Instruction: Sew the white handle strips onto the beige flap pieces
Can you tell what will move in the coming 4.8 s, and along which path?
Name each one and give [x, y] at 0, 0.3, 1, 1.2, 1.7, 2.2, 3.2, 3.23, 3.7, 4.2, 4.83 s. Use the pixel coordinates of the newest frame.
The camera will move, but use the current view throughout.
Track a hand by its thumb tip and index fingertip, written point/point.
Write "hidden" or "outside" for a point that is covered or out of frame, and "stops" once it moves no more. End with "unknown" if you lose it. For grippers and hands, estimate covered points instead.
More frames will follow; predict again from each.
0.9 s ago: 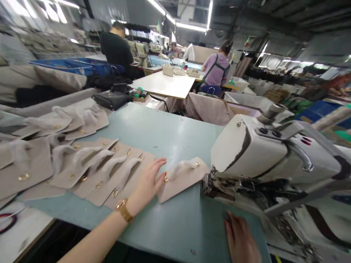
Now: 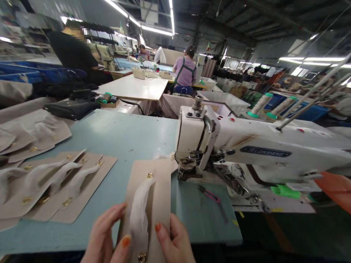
beige flap with white handle: [147, 213] [145, 213] [159, 168] [159, 165] [161, 165] [161, 167] [160, 171] [160, 171] [158, 171] [149, 170] [157, 191]
right hand: [158, 224]/[151, 226] [161, 222]/[153, 219] [177, 185]/[174, 200] [177, 175]/[174, 192] [182, 175]/[173, 185] [179, 176]/[169, 190] [179, 172]/[167, 188] [178, 172]/[167, 187] [173, 174]/[164, 186] [175, 176]/[172, 190] [185, 177]/[188, 193]

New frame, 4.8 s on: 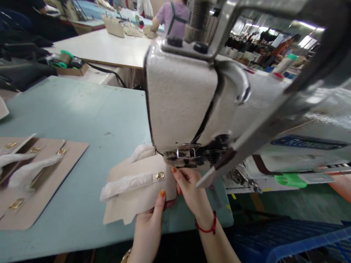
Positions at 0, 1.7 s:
beige flap with white handle: [141, 152] [121, 117]
left hand: [164, 190]/[167, 187] [109, 136]/[105, 119]
right hand: [175, 169]/[180, 188] [202, 196]/[198, 195]

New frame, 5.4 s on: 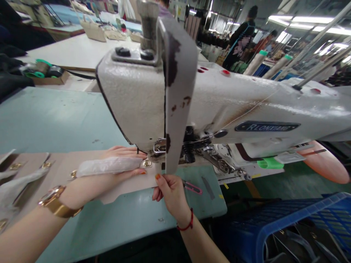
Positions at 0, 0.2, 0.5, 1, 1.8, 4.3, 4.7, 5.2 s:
beige flap with white handle: [112, 174] [113, 172] [114, 168] [114, 164] [122, 170] [120, 187] [120, 209] [148, 211]
right hand: [158, 173]/[155, 195] [158, 172]/[155, 196] [158, 168]/[157, 189] [156, 160]/[153, 178] [159, 167]/[155, 180] [148, 166]/[140, 175] [148, 168]/[150, 185] [155, 171]/[161, 182]

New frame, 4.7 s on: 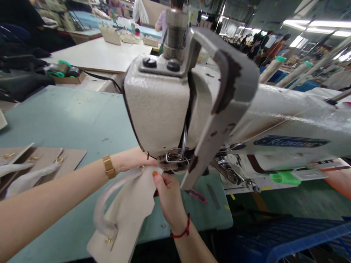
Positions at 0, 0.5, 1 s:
beige flap with white handle: [125, 213] [153, 218] [153, 216]
left hand: [161, 161]/[156, 149] [160, 163]/[158, 166] [156, 193]/[156, 180]
right hand: [155, 172]/[155, 190] [161, 177]/[167, 188] [161, 202]/[161, 215]

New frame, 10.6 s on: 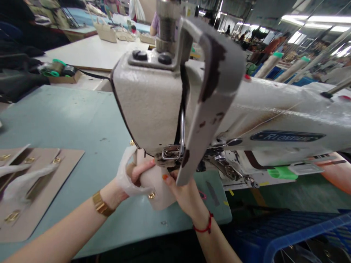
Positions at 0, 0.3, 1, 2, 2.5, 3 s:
beige flap with white handle: [152, 179] [153, 178] [154, 179] [155, 178] [151, 172] [141, 174]
right hand: [165, 175]/[168, 186] [176, 168]/[176, 179] [176, 169]/[177, 180] [168, 171]/[168, 183] [163, 169]/[162, 181] [160, 175]/[159, 186]

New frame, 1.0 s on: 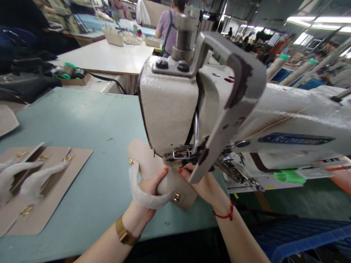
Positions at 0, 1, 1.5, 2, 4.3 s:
beige flap with white handle: [160, 179] [161, 179] [157, 172] [148, 174] [144, 154]
left hand: [169, 168]/[163, 159] [168, 160]/[169, 151] unknown
right hand: [181, 170]/[182, 181] [174, 171]/[173, 183] [168, 170]/[167, 181] [166, 175]/[164, 186] [172, 205]/[166, 212]

